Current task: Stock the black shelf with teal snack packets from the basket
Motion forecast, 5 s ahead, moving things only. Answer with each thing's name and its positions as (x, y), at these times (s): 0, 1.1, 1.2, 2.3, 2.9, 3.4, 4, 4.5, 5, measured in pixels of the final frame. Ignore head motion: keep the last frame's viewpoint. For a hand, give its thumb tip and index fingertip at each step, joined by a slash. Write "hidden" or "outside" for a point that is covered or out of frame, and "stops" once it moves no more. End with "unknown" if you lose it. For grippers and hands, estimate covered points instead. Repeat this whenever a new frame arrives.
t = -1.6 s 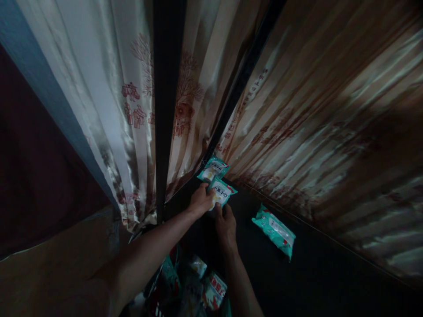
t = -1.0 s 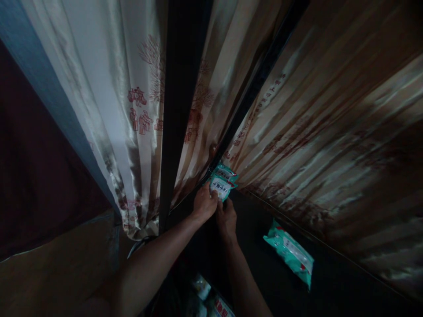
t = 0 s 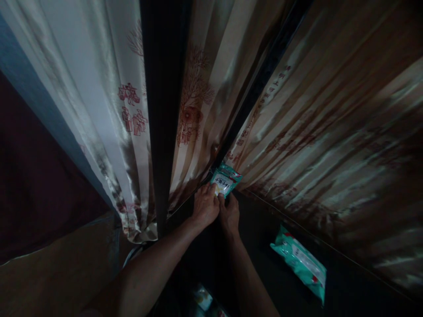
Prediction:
teal snack packet: (223, 183) (223, 188) (222, 188) (218, 194) stops
teal snack packet: (301, 262) (301, 262) (301, 262) (256, 308) outside outside outside outside outside
left hand: (215, 196)/(216, 184) (216, 202)/(219, 186) (224, 209)/(231, 194) (253, 315)/(252, 290) outside/(251, 303) outside outside/(218, 310) outside/(212, 311) outside
right hand: (222, 194)/(223, 191) (240, 214)/(243, 204) (258, 226)/(261, 212) outside outside outside outside outside outside

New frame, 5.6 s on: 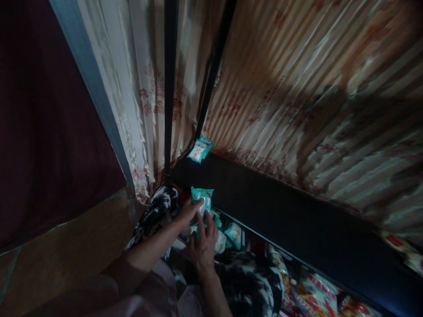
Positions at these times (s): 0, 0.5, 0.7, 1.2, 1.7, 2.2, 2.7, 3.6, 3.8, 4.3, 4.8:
teal snack packet: (202, 204) (201, 209) (201, 205) (200, 201) (201, 202) (209, 194) (206, 188) (197, 165) (197, 162) (195, 156) (196, 153)
left hand: (202, 200)/(202, 200) (202, 199)/(203, 197) (201, 196)/(202, 195) (196, 195)/(196, 196) (198, 196)/(197, 197) (199, 196)/(203, 197) (196, 195)/(195, 189) (190, 170)/(188, 165) (190, 167)/(188, 161) (189, 161)/(188, 155) (191, 163)/(192, 155)
right hand: (196, 231)/(199, 213) (208, 211)/(208, 205) (207, 207)/(207, 204) (206, 203)/(206, 201) (210, 204)/(212, 204) (204, 200)/(210, 196) (205, 194)/(208, 191) (196, 172)/(200, 170) (197, 168)/(201, 166) (195, 162)/(201, 160) (196, 160)/(201, 159)

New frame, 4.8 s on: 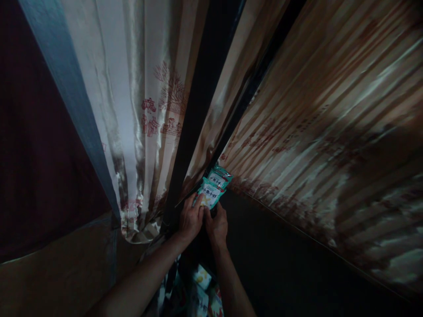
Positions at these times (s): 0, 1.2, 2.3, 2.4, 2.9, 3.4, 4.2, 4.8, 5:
teal snack packet: hidden hidden hidden hidden (198, 295) (198, 295) (198, 295) (198, 286) (201, 284)
left hand: (201, 207)/(203, 195) (201, 208)/(201, 192) (199, 278)/(206, 260) (197, 300)/(208, 278) outside/(194, 289) outside/(193, 306) outside (191, 285)/(191, 266) (196, 294)/(194, 275)
right hand: (208, 206)/(215, 201) (206, 206)/(214, 200) (215, 292)/(211, 273) (213, 306)/(209, 288) outside outside outside outside (202, 310)/(202, 290)

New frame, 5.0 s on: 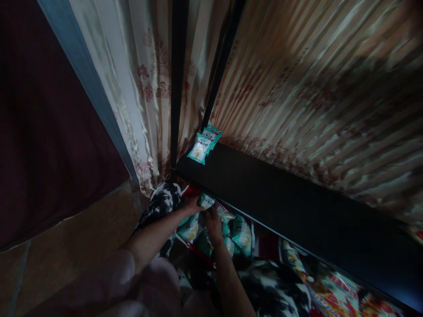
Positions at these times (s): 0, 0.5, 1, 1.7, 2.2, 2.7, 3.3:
teal snack packet: (206, 202) (207, 204) (206, 207) (206, 201) (213, 211) (216, 218) (222, 231)

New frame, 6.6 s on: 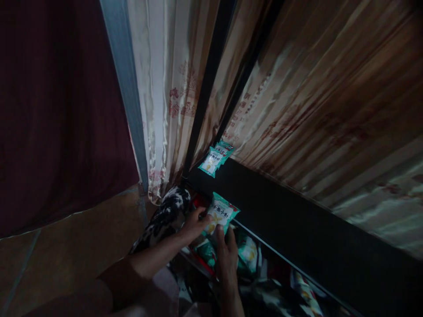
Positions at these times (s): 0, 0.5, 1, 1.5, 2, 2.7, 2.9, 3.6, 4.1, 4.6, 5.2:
teal snack packet: (220, 216) (214, 203) (212, 185) (211, 176) (210, 170) stops
left hand: (211, 216)/(210, 212) (204, 204)/(204, 199) (202, 187)/(201, 182) (201, 184)/(202, 177) (200, 183)/(201, 174) (202, 177)/(203, 168) (201, 178)/(202, 168) (201, 179)/(202, 167) (206, 170)/(202, 159) stops
right hand: (220, 227)/(221, 221) (210, 215)/(213, 210) (207, 194)/(210, 193) (209, 184)/(212, 183) (208, 178)/(211, 177) (207, 174)/(210, 174) (207, 174)/(211, 172) (210, 170)/(217, 167) (219, 165)/(220, 164) unknown

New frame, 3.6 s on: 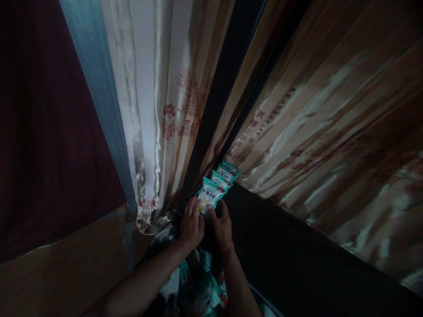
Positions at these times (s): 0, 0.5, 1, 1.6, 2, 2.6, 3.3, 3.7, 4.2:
teal snack packet: (209, 195) (210, 196) (209, 198) (210, 200) (210, 200) (209, 200) (209, 200) (209, 198) (206, 204)
left hand: (199, 216)/(201, 200) (206, 206)/(201, 190) (205, 205)/(201, 190) (206, 205)/(201, 191) (206, 206)/(201, 191) (207, 206)/(201, 191) (207, 207)/(201, 190) (208, 216)/(205, 198) (212, 276)/(225, 268)
right hand: (211, 206)/(219, 198) (223, 199)/(224, 194) unknown

